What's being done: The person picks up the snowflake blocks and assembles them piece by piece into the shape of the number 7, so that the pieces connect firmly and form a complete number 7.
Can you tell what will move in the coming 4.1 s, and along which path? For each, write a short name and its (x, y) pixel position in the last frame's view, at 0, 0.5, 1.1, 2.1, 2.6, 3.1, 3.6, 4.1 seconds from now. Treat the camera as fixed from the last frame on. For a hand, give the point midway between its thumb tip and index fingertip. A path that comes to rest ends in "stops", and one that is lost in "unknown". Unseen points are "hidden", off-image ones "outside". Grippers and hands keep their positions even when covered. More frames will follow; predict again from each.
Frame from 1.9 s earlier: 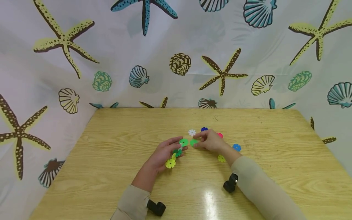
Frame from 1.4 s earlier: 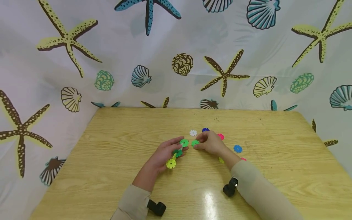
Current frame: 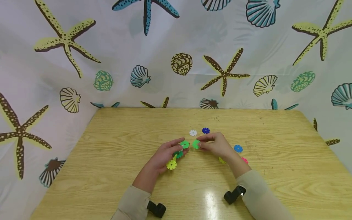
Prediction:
yellow, green and white snowflake block assembly: (179, 155) (179, 155) (179, 155) (184, 153) (183, 153) (182, 156) (174, 151) (171, 151)
light green snowflake block: (196, 144) (196, 144) (193, 146) (193, 143) (192, 142) (189, 144) (183, 142) (180, 142)
right hand: (187, 139) (186, 140) (184, 141) (184, 141) (184, 141) (181, 141) (180, 139) (177, 140)

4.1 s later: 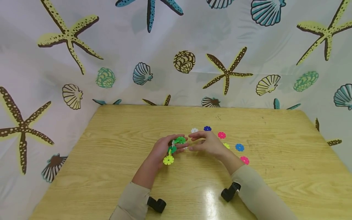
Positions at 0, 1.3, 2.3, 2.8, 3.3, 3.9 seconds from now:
right hand: (178, 139) (174, 142) (182, 139) stops

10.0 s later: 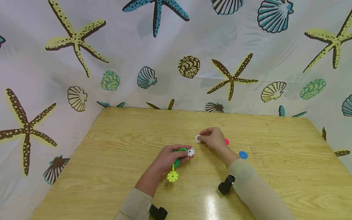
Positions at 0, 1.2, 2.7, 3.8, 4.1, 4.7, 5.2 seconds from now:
white snowflake block: (198, 139) (203, 139) (202, 144) (197, 149) (196, 149) (194, 151) (194, 151)
right hand: (187, 134) (192, 134) (191, 139) (187, 144) (186, 144) (184, 146) (183, 147)

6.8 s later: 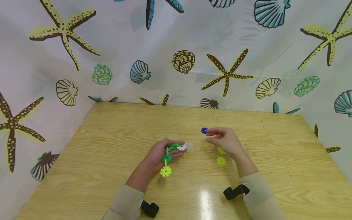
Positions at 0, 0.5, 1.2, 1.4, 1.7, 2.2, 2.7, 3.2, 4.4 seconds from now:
pink snowflake block: (218, 136) (218, 136) (218, 136) (218, 138) (219, 138) (219, 138) (219, 139) (216, 137) (206, 138)
right hand: (194, 133) (199, 132) (207, 129) (206, 131) (207, 132) (206, 134) (206, 135) (203, 133) (195, 134)

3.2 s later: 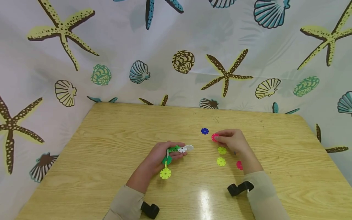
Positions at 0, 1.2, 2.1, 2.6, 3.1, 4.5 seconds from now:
pink snowflake block: (216, 137) (206, 139) (200, 143) (198, 144) (197, 145) (194, 145)
right hand: (203, 133) (195, 135) (190, 138) (188, 140) (186, 140) (184, 141)

